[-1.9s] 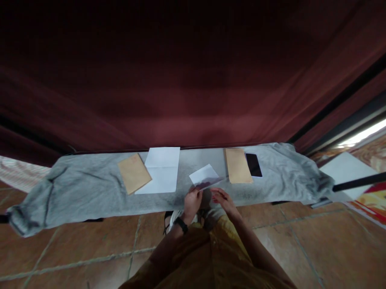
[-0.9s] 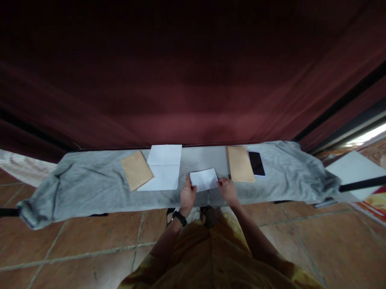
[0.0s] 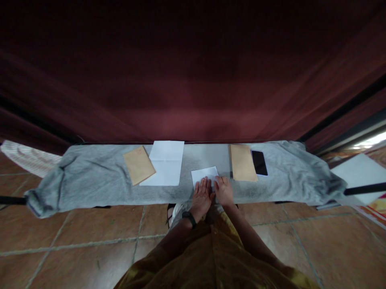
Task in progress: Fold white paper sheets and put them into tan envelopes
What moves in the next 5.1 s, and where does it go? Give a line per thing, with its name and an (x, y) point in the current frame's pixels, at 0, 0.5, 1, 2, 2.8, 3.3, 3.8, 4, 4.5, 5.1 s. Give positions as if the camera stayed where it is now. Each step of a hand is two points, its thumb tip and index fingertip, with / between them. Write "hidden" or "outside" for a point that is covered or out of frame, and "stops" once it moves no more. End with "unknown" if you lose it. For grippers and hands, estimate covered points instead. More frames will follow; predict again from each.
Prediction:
left hand: (211, 194)/(210, 182) (202, 194)/(199, 182) (213, 181)/(210, 171) (201, 184)/(198, 173) (205, 188)/(199, 177) (215, 205)/(212, 190) (213, 207)/(209, 190) (210, 209)/(207, 190) (203, 210)/(201, 191) (210, 203)/(206, 185)
right hand: (215, 183)/(214, 178) (212, 190)/(214, 179) (216, 190)/(214, 180) (204, 181)/(203, 171) (213, 183)/(214, 171) (212, 187)/(210, 176) (214, 193)/(213, 181) stops

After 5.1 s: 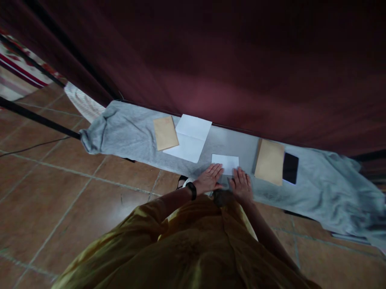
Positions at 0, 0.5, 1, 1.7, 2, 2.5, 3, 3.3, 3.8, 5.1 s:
folded white paper sheet: (225, 165) (226, 164) (226, 164) (225, 165) (225, 163) (224, 164) (225, 163) (223, 163) (223, 163) (236, 165)
tan envelope: (166, 133) (166, 133) (166, 133) (166, 133) (166, 133) (166, 133) (166, 133) (166, 133) (165, 132) (200, 150)
left hand: (224, 188)/(224, 171) (217, 171)/(217, 160) (214, 171)/(220, 169) (213, 158)/(216, 151) (221, 170)/(224, 159) (216, 167)/(216, 156) (217, 169)/(220, 158) (193, 155)/(194, 145) (170, 148)/(171, 148) (207, 167)/(208, 164)
right hand: (231, 181)/(234, 170) (229, 175)/(230, 166) (226, 176)/(227, 167) (234, 162)/(234, 157) (223, 167)/(221, 159) (227, 170)/(232, 160) (222, 169)/(221, 160) (218, 168)/(220, 159) (219, 168)/(220, 159) unknown

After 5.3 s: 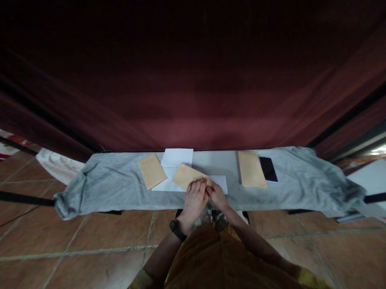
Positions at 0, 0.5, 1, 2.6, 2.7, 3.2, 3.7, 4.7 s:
tan envelope: (191, 179) (206, 189) (210, 189) (220, 198) (221, 199) (217, 202) (187, 194) (186, 192)
left hand: (205, 194)/(206, 182) (209, 204)/(212, 178) (215, 201)/(219, 179) (215, 207)/(221, 187) (215, 209)/(223, 190) (208, 211)/(219, 193) (182, 205)/(179, 186) (183, 204)/(180, 184)
right hand: (205, 187)/(202, 185) (220, 190)/(215, 189) (231, 190)/(231, 188) (241, 194)/(235, 199) (240, 201)/(234, 204) (230, 201)/(228, 202) (216, 181)/(225, 179) (228, 183)/(228, 180)

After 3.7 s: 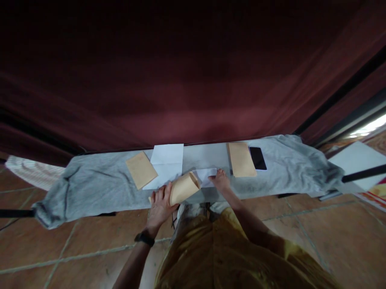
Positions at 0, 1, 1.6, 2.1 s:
left hand: (174, 202)/(169, 183) (175, 201)/(169, 181) (176, 200)/(171, 180) (178, 200)/(175, 179)
right hand: (207, 175)/(216, 172) (218, 176)/(218, 173) (219, 179)/(216, 176) unknown

